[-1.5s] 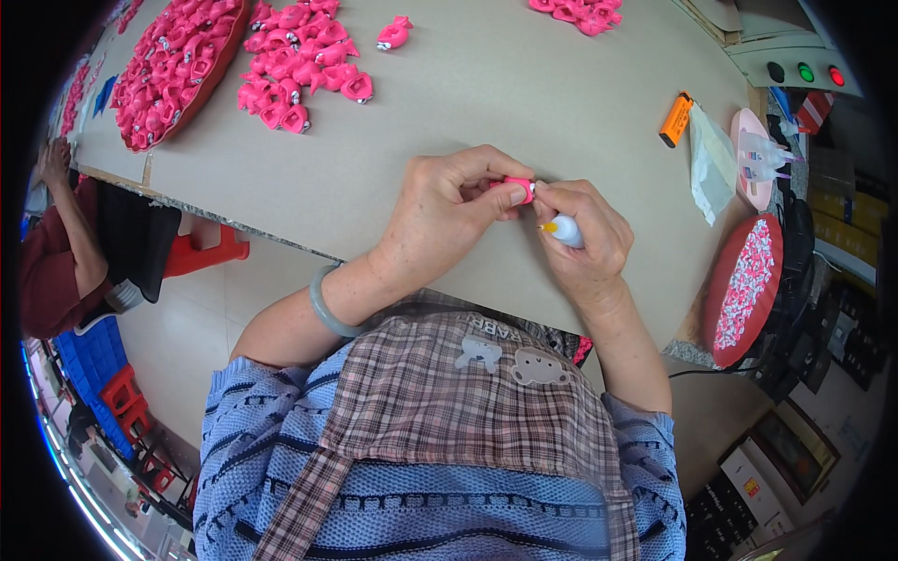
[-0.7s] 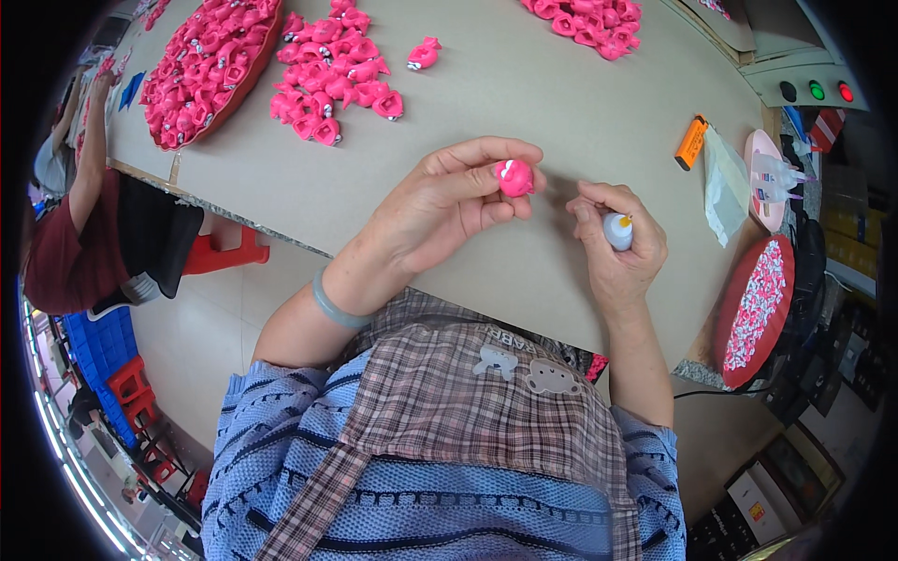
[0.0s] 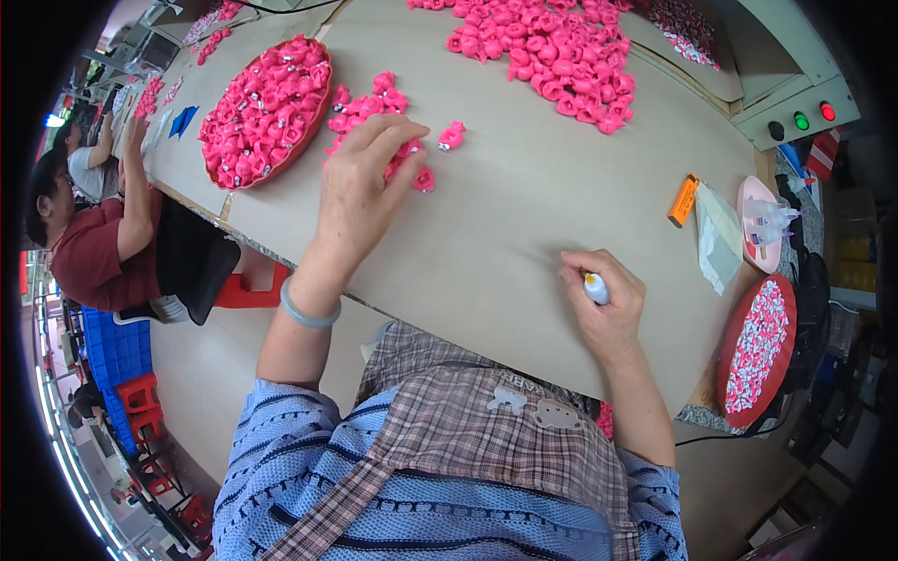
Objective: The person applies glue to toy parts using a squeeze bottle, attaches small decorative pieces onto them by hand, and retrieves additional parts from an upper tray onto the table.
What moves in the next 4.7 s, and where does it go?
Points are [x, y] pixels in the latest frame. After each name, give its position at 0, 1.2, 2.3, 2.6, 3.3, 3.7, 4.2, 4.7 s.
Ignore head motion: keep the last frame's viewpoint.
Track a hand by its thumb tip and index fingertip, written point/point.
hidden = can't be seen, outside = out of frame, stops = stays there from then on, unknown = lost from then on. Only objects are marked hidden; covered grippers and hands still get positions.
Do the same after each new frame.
glue squeeze bottle with yellow nozzle: [595, 288] [632, 281] [622, 287] [626, 286] [630, 273] [649, 262] [646, 269] [645, 291]
pink toy figure: hidden hidden hidden hidden hidden [569, 211] [550, 251] [558, 264]
bunch of small white and pink eye pieces: [693, 49] [703, 54] [705, 65] stops
left hand: [423, 157]/[424, 133] [694, 59]/[671, 42] outside [649, 22]/[652, 18] [633, 84]/[657, 66] [563, 197]/[584, 195] [531, 241]/[561, 229] [541, 254]/[563, 243]
right hand: [570, 271]/[572, 259] [602, 268]/[602, 254] [591, 279]/[592, 265] [591, 279]/[594, 265] [599, 263]/[597, 252] [643, 255]/[645, 228] [641, 270]/[648, 240] [668, 295]/[675, 251]

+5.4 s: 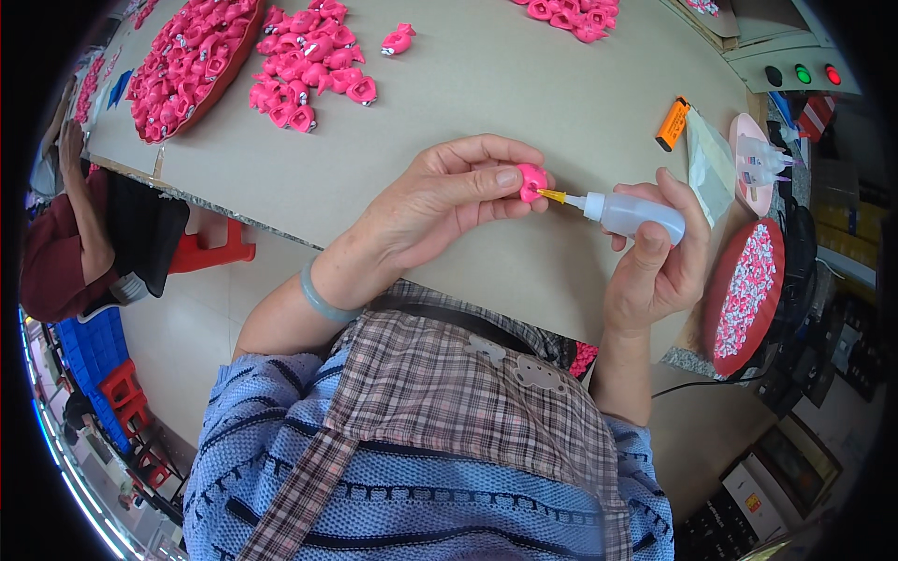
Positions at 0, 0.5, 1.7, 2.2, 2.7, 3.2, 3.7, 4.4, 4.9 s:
glue squeeze bottle with yellow nozzle: [629, 215] [630, 211] [626, 214] [644, 199] [721, 44] outside outside [656, 133] [612, 216]
small white toy eye piece: hidden hidden hidden hidden hidden hidden hidden [598, 116] [552, 191]
left hand: [510, 169]/[537, 159] [513, 170]/[531, 163] [508, 174]/[522, 152] [509, 160]/[525, 143] [507, 187]/[523, 172] [517, 197]/[537, 181] [524, 188]/[545, 175] [505, 167]/[529, 152] [527, 184]/[540, 173]
right hand: [652, 222]/[665, 172] [651, 220]/[667, 174] [644, 223]/[662, 179] [660, 207]/[678, 166] [691, 26]/[698, 20] outside outside [596, 120]/[599, 98] [557, 205]/[559, 179]

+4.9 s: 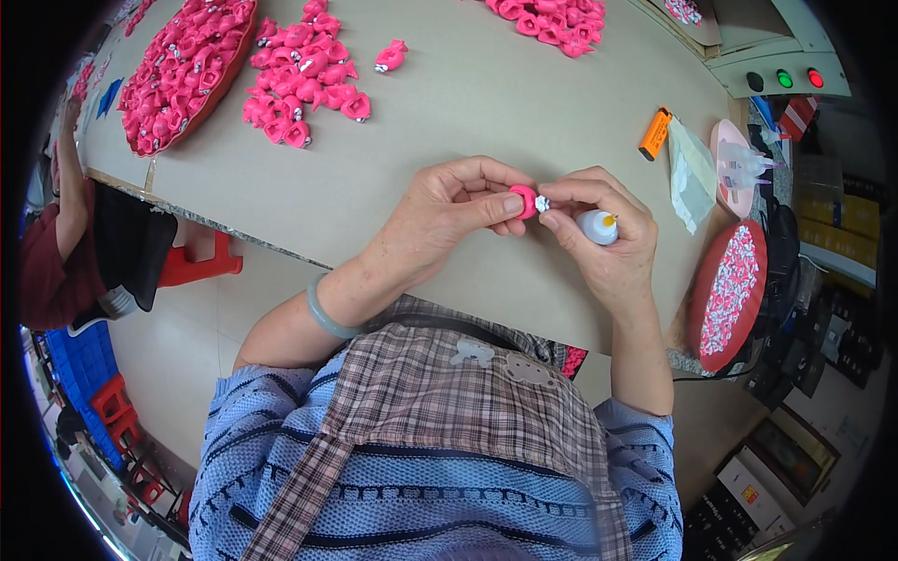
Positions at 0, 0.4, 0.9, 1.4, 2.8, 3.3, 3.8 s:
glue squeeze bottle with yellow nozzle: [599, 226] [586, 238] [597, 242] [582, 232] [546, 239] stops
pink toy figure: [522, 202] [524, 204] [542, 203] [530, 192] [509, 194] stops
small white toy eye piece: [542, 203] [539, 208] [553, 208] [541, 195] [522, 189] stops
left hand: [518, 197]/[530, 186] [525, 206]/[530, 189] [536, 204]/[543, 195] [529, 198]/[536, 186] [513, 192]/[518, 182] stops
right hand: [546, 216]/[548, 192] [541, 216]/[542, 194] [556, 213]/[552, 196] [558, 200]/[556, 187] [533, 202]/[539, 195] stops

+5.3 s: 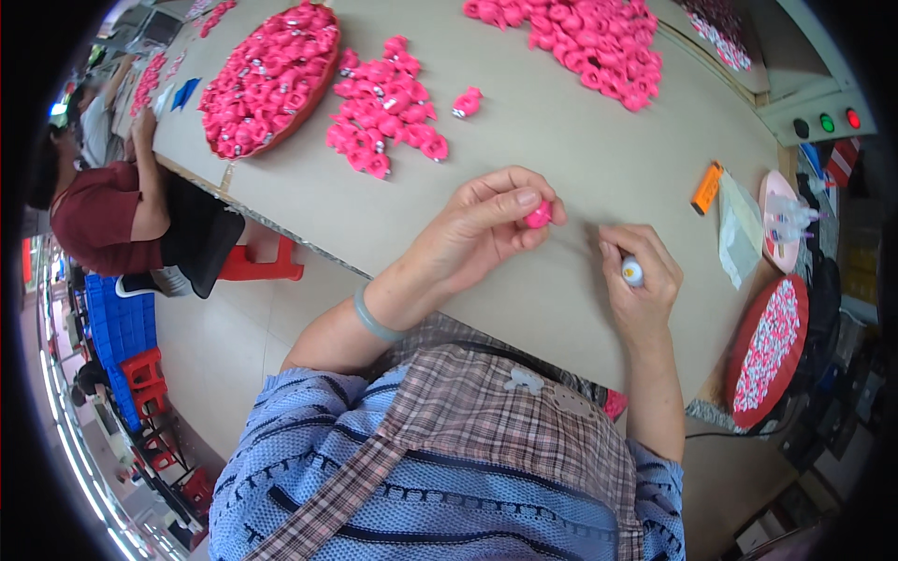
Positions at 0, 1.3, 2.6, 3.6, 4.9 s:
glue squeeze bottle with yellow nozzle: [631, 272] [654, 281] [674, 235] [665, 270] [661, 272]
left hand: [529, 190]/[548, 195] [653, 96]/[660, 88] [550, 233]/[577, 218] [560, 237]/[580, 225] [561, 240]/[571, 235]
right hand: [605, 242]/[609, 235] [628, 253]/[626, 247] [670, 237]/[690, 201] [691, 278]/[697, 218] [676, 283]/[695, 231]

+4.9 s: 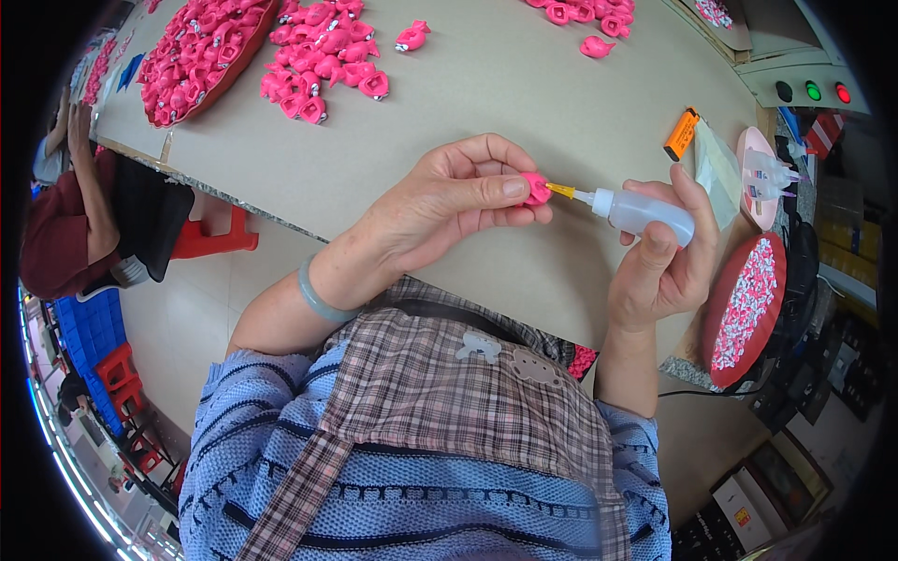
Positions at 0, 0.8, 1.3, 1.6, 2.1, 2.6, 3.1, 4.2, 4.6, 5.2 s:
glue squeeze bottle with yellow nozzle: [638, 215] [637, 214] [631, 215] [636, 206] [699, 104] [708, 4] outside [669, 149] [646, 195] [618, 217]
pink toy figure: [535, 189] [529, 179] [528, 177] [530, 170] [519, 183] [525, 198] [524, 196] [538, 173] [552, 183] [537, 183]
small white toy eye piece: hidden hidden hidden hidden hidden hidden hidden [627, 142] [609, 186] [566, 191]
left hand: [519, 177]/[531, 173] [509, 169]/[528, 161] [513, 177]/[525, 155] [517, 171]/[529, 150] [506, 179]/[520, 164] [513, 198]/[529, 180] [514, 207]/[535, 182] [533, 175]/[555, 171] [540, 178]/[561, 168] [534, 177]/[548, 166]
right hand: [658, 226]/[677, 171] [654, 223]/[674, 172] [650, 223]/[668, 171] [652, 213]/[673, 166] [676, 90]/[688, 76] [697, 5]/[697, 0] outside [629, 136]/[629, 132] [609, 181]/[607, 171] [565, 203]/[571, 179]

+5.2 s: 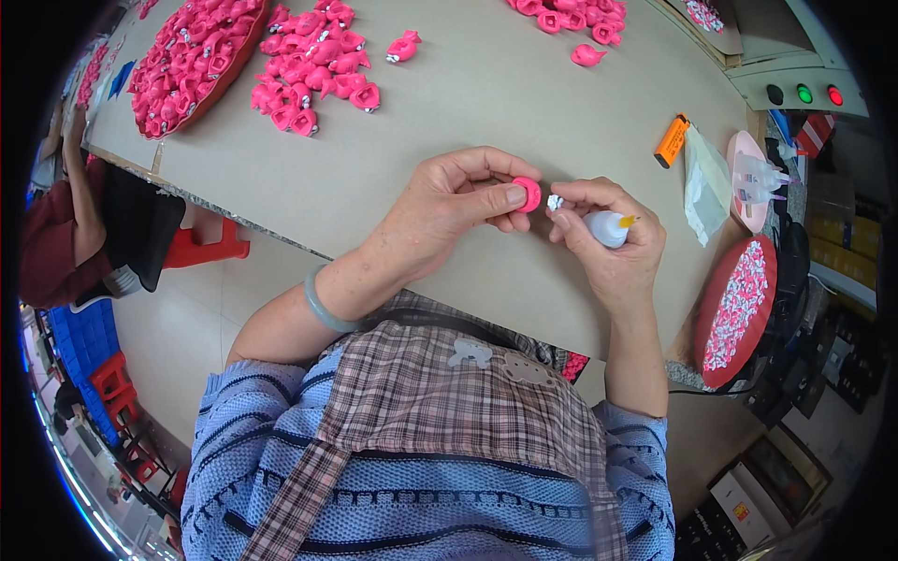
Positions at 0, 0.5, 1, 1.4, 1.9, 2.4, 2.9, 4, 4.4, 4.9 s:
glue squeeze bottle with yellow nozzle: [606, 227] [591, 236] [585, 238] [579, 238] [576, 236] [578, 229] [569, 242] [558, 243] [558, 242] [614, 221]
small white toy eye piece: [554, 202] [543, 205] [540, 211] [537, 210] [534, 207] [535, 197] [535, 195] [533, 193] [533, 194] [525, 187]
left hand: [522, 190]/[536, 178] [525, 199]/[536, 186] [527, 202]/[537, 193] [526, 200]/[534, 191] [524, 201]/[530, 190] [522, 192]/[528, 178] [525, 194]/[528, 179] [522, 195]/[527, 185] [521, 194]/[526, 184] [504, 174]/[526, 167]
right hand: [553, 214]/[559, 190] [543, 215]/[548, 193] [528, 219]/[544, 200] [526, 215]/[541, 199] [524, 214]/[536, 199] [527, 209]/[541, 184] [542, 201]/[549, 196] [538, 203]/[545, 196] [538, 203]/[545, 195] [571, 190]/[581, 172]

